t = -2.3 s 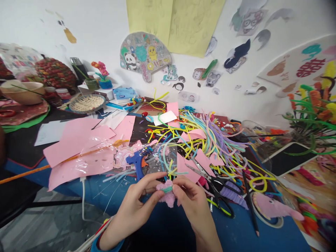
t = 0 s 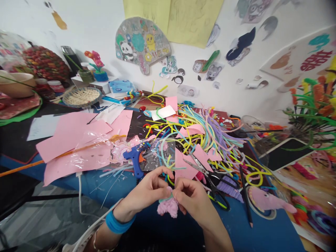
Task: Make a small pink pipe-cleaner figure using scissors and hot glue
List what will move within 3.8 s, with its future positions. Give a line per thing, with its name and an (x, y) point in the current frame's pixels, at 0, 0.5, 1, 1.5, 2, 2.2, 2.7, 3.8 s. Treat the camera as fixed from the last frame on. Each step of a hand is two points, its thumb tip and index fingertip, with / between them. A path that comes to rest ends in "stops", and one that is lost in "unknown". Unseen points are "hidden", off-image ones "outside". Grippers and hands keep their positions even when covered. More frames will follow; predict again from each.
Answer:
small pink pipe-cleaner figure with teal band: (168, 204) (174, 194) (174, 194) (177, 186) (183, 192) (184, 198) (191, 209) (204, 246)
left hand: (175, 191)/(172, 180) (173, 188)/(171, 193) (172, 190)/(172, 195) (175, 187)/(176, 187) (179, 193)/(177, 195) (184, 198)/(181, 201) (192, 213)/(190, 214) (203, 239)/(203, 239)
right hand: (171, 191)/(180, 199) (182, 187)/(185, 200) (179, 188)/(177, 195) (179, 189)/(176, 183) (184, 189)/(181, 193) (184, 192)/(183, 199) (196, 210)/(191, 214) (208, 248)/outside

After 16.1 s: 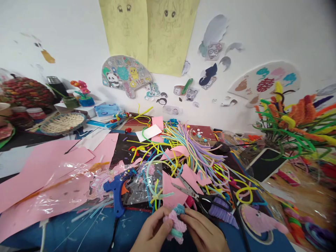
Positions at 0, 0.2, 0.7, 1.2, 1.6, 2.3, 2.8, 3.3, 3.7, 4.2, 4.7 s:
small pink pipe-cleaner figure with teal band: (175, 226) (178, 226) (182, 230) (184, 231) (184, 233) (186, 234) (185, 235) (184, 230) (182, 220) (180, 219) (180, 219)
small blue pipe-cleaner figure: (179, 210) (182, 212) (186, 216) (188, 219) (189, 220) (190, 222) (190, 221) (185, 212) (182, 204) stops
left hand: (174, 219)/(175, 227) (178, 219)/(177, 225) (184, 221)/(181, 229) (185, 221)/(183, 232) (184, 221)/(183, 233) (185, 225)/(183, 238) (187, 228)/(182, 237) (182, 224)/(182, 229) (181, 215)/(185, 222) (180, 214)/(184, 223) (178, 212)/(181, 222)
right hand: (190, 226)/(180, 218) (192, 224)/(181, 219) (195, 224)/(189, 230) (196, 229)/(195, 237) (199, 233)/(199, 241) (199, 234)/(200, 242) (199, 231)/(200, 239) (207, 233)/(205, 240) (193, 221)/(191, 230) (188, 218)/(185, 223) (187, 217)/(184, 219)

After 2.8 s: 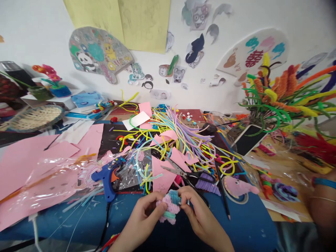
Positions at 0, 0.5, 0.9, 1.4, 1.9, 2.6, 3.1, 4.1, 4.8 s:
small pink pipe-cleaner figure with teal band: (169, 209) (169, 204) (168, 197) (167, 196) (166, 196) (167, 199) (164, 204) (167, 215) (166, 204)
small blue pipe-cleaner figure: (174, 197) (170, 190) (168, 184) (168, 185) (167, 184) (168, 186) (170, 185) (168, 190) (165, 186)
left hand: (170, 203)/(168, 210) (167, 200)/(167, 204) (166, 193)/(170, 198) (165, 192)/(170, 199) (164, 190)/(167, 198) (163, 191)/(167, 202) (160, 191)/(162, 205) (162, 200)/(162, 215) (165, 196)/(167, 206)
right hand: (183, 204)/(183, 209) (189, 204)/(187, 210) (177, 196)/(176, 204) (173, 194)/(171, 198) (172, 194)/(170, 195) (176, 193)/(176, 188) (178, 197)/(171, 195) (174, 205)/(171, 208) (170, 203)/(168, 208)

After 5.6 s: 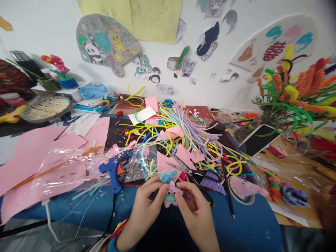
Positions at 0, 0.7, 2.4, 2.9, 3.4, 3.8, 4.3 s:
small pink pipe-cleaner figure with teal band: (171, 194) (172, 191) (161, 205) (162, 202) (164, 199) (166, 196) (176, 206)
small blue pipe-cleaner figure: (168, 176) (170, 179) (158, 146) hidden hidden hidden hidden
left hand: (167, 185)/(169, 198) (168, 189)/(169, 198) (158, 211)/(159, 205) unknown
right hand: (178, 193)/(177, 187) (176, 192)/(175, 186) (162, 137)/(160, 140) (148, 101)/(150, 98) (161, 174)/(156, 179) (172, 190)/(167, 193) (181, 197)/(176, 200)

